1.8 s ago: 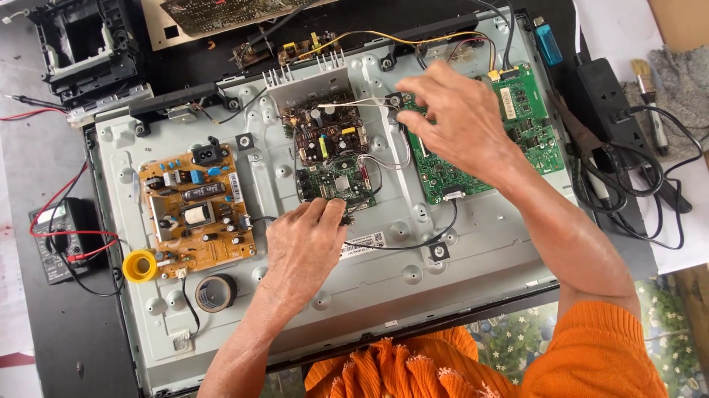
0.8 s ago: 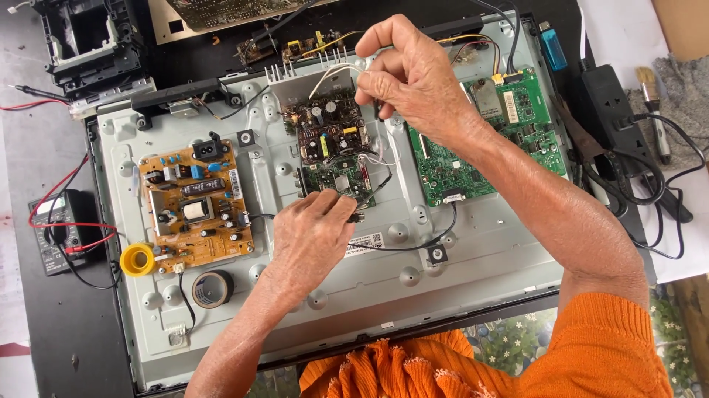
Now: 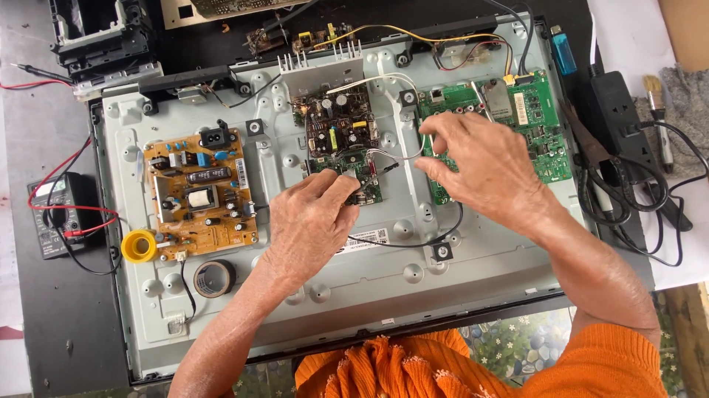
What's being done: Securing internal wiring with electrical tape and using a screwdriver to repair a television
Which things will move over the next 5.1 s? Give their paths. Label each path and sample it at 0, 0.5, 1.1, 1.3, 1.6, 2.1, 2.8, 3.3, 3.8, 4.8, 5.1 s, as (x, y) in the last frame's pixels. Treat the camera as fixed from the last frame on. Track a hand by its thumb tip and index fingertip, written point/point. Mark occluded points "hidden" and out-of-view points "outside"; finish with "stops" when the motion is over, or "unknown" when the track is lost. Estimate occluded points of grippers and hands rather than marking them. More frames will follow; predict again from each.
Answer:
yellow lighter: hidden hidden (327, 132) (329, 122) (316, 90) (327, 52) (311, 46) (306, 50) (328, 20) stops
white wire pair: (408, 82) (357, 60) (349, 44) (349, 78) (352, 73) (355, 66) (360, 79) (385, 81) stops
thin black wire: (389, 167) (392, 165) (368, 114) (375, 110) (377, 110) (380, 111) (344, 68) (381, 94) (367, 51) (373, 66) (380, 55)
left hand: (343, 199)/(350, 189) (351, 183)/(360, 182) (318, 133)/(324, 122) (320, 117)/(327, 108) (314, 82)/(326, 74) (325, 62)/(329, 43) (313, 61)/(316, 47) (318, 64)/(314, 48) (336, 31)/(333, 16) (331, 28)/(322, 33) (327, 32)/(329, 26)
right hand: (424, 154)/(432, 126) (379, 143)/(384, 133) (386, 127)/(374, 53) (368, 123)/(368, 89) (375, 99)/(352, 64) (362, 78)/(358, 65) (371, 83)/(368, 75) (367, 64)/(373, 64) (378, 78)/(382, 78) (383, 65)/(377, 60) (392, 52)/(397, 67)

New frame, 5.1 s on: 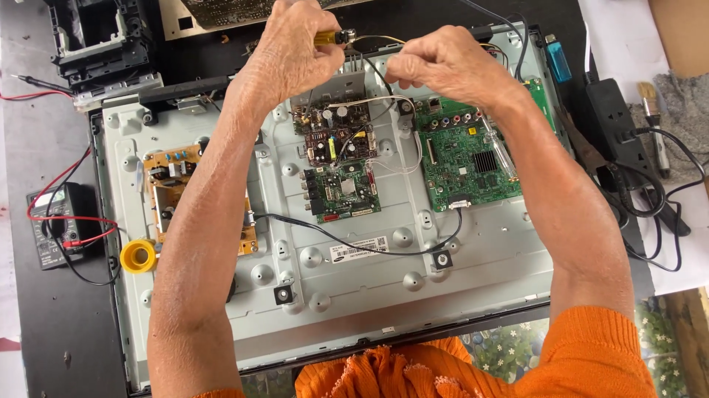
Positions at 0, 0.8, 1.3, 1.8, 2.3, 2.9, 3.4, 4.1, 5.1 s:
yellow lighter: (330, 38) (316, 32) (329, 41) (279, 27) (291, 86) (264, 90) (231, 118) (273, 115) (215, 212)
white wire pair: (388, 97) (359, 51) (371, 66) (367, 70) (365, 70) (356, 83) stops
thin black wire: (378, 73) (380, 90) (386, 94) (335, 55) (328, 62) (321, 76) (307, 100) (317, 81) (313, 83)
left hand: (326, 51)/(328, 45) (313, 41)/(317, 37) (342, 44)/(337, 47) (302, 30)/(305, 19) (314, 103)/(306, 78) (300, 101)/(286, 78) (264, 126)/(260, 110) (297, 122)/(293, 107) (227, 224)/(239, 198)
right hand: (389, 70)/(394, 84) (360, 51)/(361, 51) (384, 81)/(383, 71) (409, 69)/(407, 54) (371, 70)/(368, 61) (346, 104)/(342, 103) (311, 120)/(318, 120) (325, 69)/(324, 67) (532, 140)/(533, 138)

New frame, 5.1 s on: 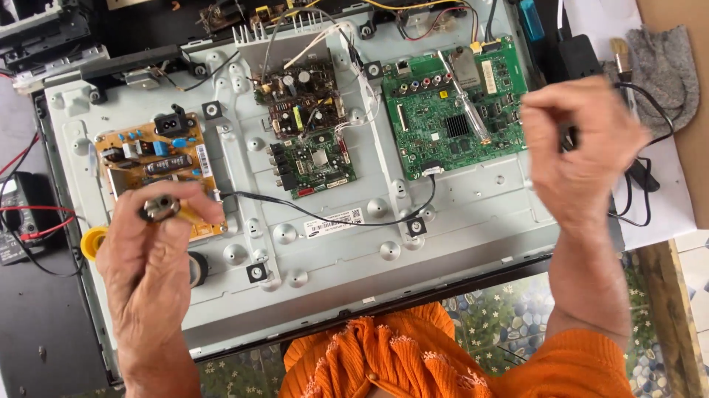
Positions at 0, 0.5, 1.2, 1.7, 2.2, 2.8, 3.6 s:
yellow lighter: (162, 209) (130, 281) (42, 328) outside (28, 313) (42, 301) (59, 269)
clear-handled screwdriver: (465, 101) (451, 106) (440, 104) (434, 109) (436, 111) (436, 108) (443, 111)
left hand: (177, 222)/(191, 189) (135, 294)/(140, 260) (31, 342)/(39, 302) outside (41, 316)/(15, 301) (54, 302)/(30, 294) (95, 260)/(76, 249)
right hand: (521, 101)/(522, 99) (463, 135)/(478, 122) (468, 133)/(481, 118) (462, 134)/(476, 117) (464, 138)/(477, 121) (464, 135)/(478, 116) (463, 141)/(475, 122)

